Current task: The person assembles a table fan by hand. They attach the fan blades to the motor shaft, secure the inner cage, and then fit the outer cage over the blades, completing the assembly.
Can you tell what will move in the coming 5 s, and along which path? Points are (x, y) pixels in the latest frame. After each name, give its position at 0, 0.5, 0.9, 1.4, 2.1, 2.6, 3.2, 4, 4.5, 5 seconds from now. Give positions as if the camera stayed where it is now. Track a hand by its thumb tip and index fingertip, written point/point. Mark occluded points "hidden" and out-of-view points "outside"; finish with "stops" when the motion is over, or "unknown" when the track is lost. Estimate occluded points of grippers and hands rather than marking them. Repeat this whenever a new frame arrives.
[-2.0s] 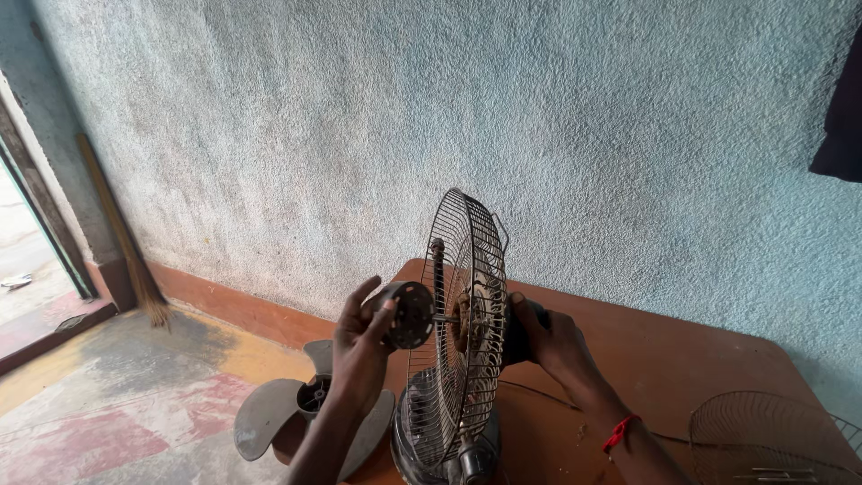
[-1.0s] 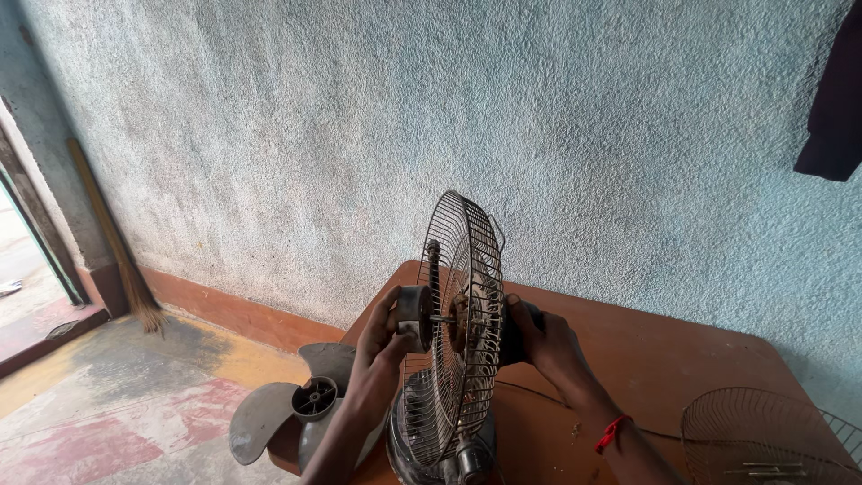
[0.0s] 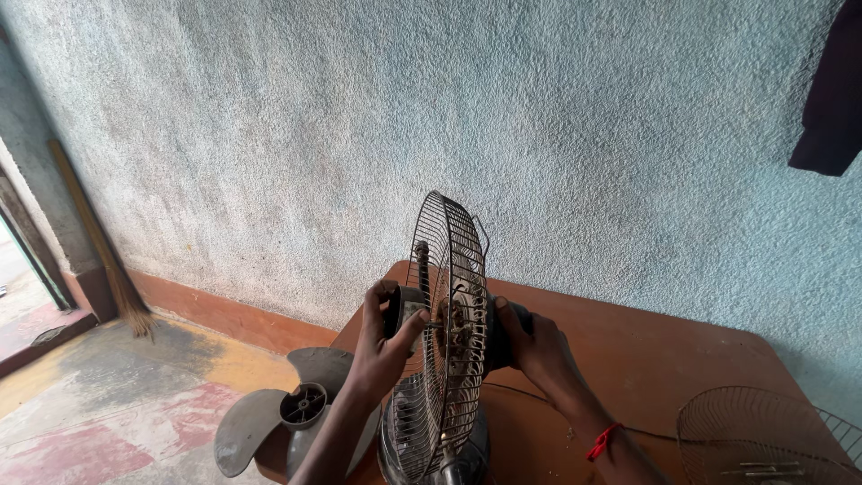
round metal motor cover: (408, 317) (409, 320) (407, 321) (409, 323) (403, 329) (395, 328) (361, 338) (411, 341) (432, 351) (388, 335)
left hand: (424, 317)/(398, 287) (434, 324)/(392, 291) (431, 318)/(395, 291) (422, 323)/(400, 295) (407, 302)/(378, 321) (407, 311)/(377, 297) (313, 304)/(374, 318) (380, 329)/(404, 323) (427, 329)/(423, 329) (351, 317)/(392, 306)

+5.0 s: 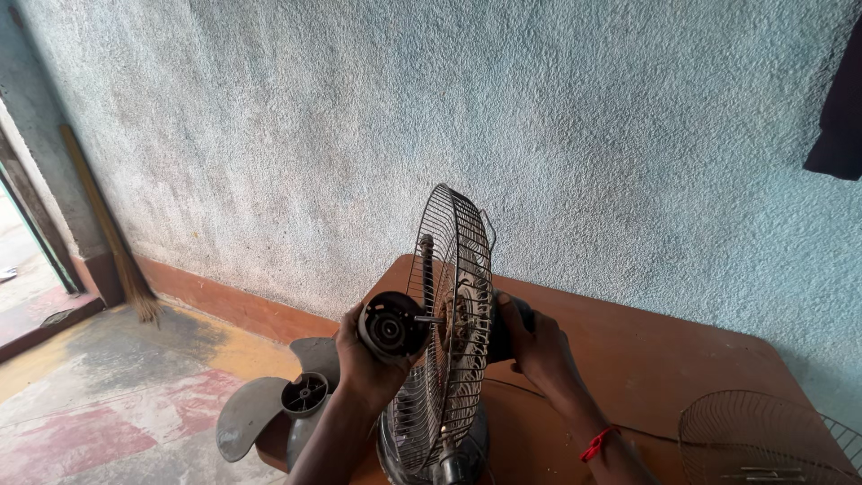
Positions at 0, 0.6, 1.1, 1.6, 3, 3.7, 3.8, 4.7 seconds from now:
round metal motor cover: (393, 327) (416, 320) stops
left hand: (358, 309)/(398, 299) (385, 294)/(421, 299) (405, 300)/(413, 290) (389, 297)/(417, 294) (401, 306)/(406, 282) (410, 364)/(410, 276) (404, 356)/(412, 281) (415, 362)/(410, 323)

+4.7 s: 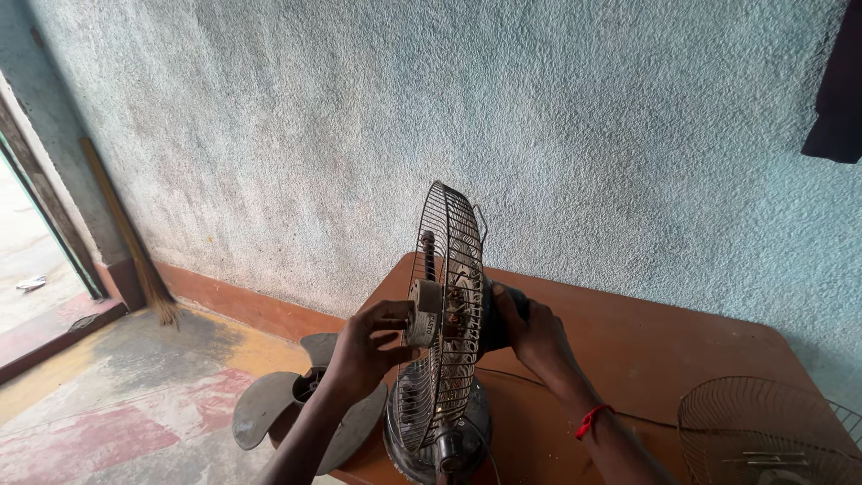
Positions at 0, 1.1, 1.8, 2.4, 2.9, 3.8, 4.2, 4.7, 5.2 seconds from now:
round metal motor cover: (424, 314) (432, 311) (432, 311) (430, 313) (434, 311) (442, 307) stops
left hand: (421, 349)/(415, 313) (417, 356)/(402, 280) (393, 365)/(371, 297) (440, 304)/(402, 290) (401, 287)/(398, 300) (448, 343)/(417, 289) (445, 319)/(435, 280) (448, 297)/(428, 333) (446, 289)/(438, 319)

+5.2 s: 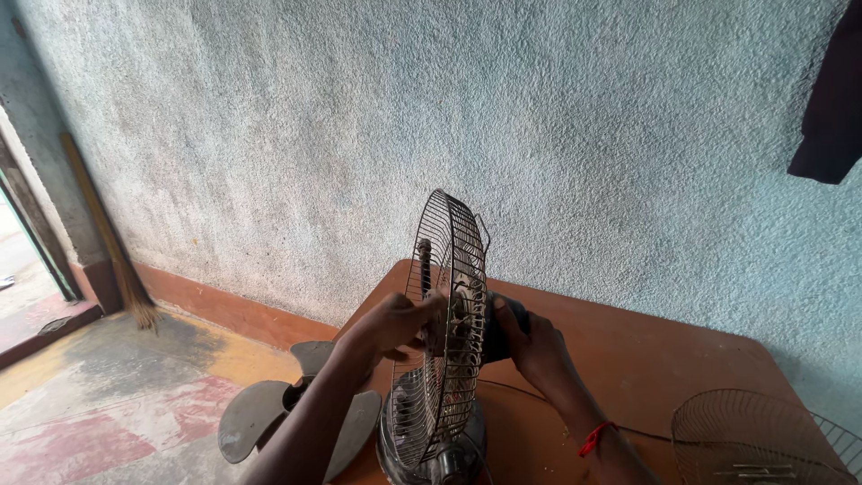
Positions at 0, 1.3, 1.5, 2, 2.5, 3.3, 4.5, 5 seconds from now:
left hand: (441, 299)/(432, 329) (437, 301)/(435, 336) (450, 332)/(435, 296) (441, 313)/(436, 325) (449, 364)/(447, 287) (444, 317)/(451, 297) (444, 319)/(441, 316) (441, 301)/(441, 336)

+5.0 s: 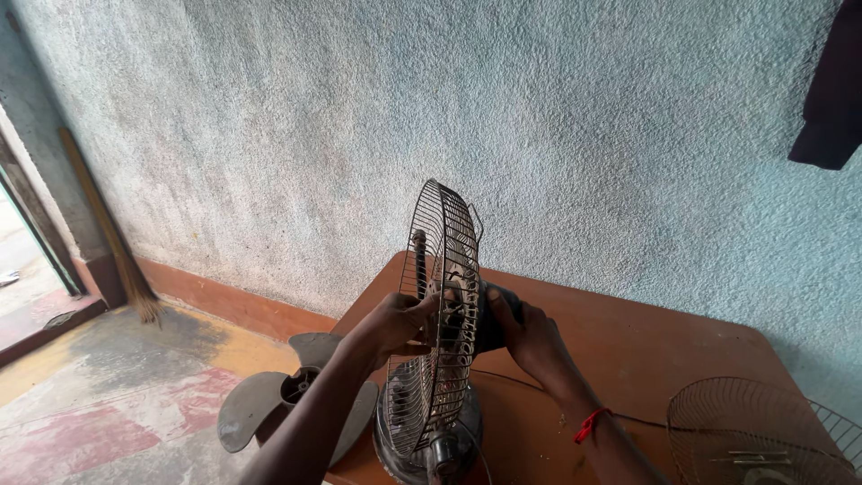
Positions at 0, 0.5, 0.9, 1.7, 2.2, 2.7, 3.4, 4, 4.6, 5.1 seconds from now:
left hand: (439, 291)/(439, 326) (452, 318)/(445, 294) (447, 304)/(448, 322) (450, 318)/(441, 286) (451, 333)/(440, 279) (426, 302)/(421, 315) (421, 305)/(425, 312) (353, 351)/(345, 343) (305, 404)/(286, 417) (338, 414)/(290, 418)
right hand: (494, 294)/(507, 336) (498, 293)/(510, 341) (499, 293)/(511, 339) (497, 291)/(509, 337) (496, 293)/(507, 336) (516, 298)/(503, 309) (514, 307)/(509, 313) (509, 320)/(521, 299) (531, 318)/(527, 319) (506, 333)/(506, 325)

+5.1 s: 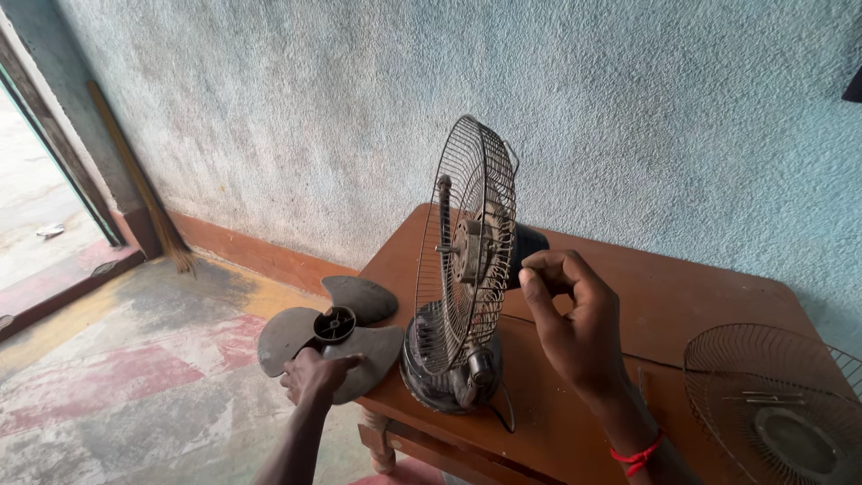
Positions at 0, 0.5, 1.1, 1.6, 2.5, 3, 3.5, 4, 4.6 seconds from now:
grey three-blade fan propeller: (335, 326) (322, 286) (402, 248) (401, 261) (414, 252) (396, 243) (419, 261) (435, 261) (421, 248)
left hand: (364, 360)/(320, 363) (329, 306)/(320, 299) (395, 282)/(392, 273) (405, 294)/(392, 293) (410, 292)/(402, 284) (398, 306)/(378, 280) (422, 326)/(405, 281) (414, 259)/(425, 267) (407, 274)/(397, 244)
right hand: (526, 276)/(527, 270) (534, 214)/(526, 194) (501, 304)/(484, 221) (521, 149)/(522, 150) (523, 199)/(528, 201) (509, 239)/(516, 245) (514, 239)/(520, 234) (511, 239)/(518, 235) (512, 247)/(515, 237)

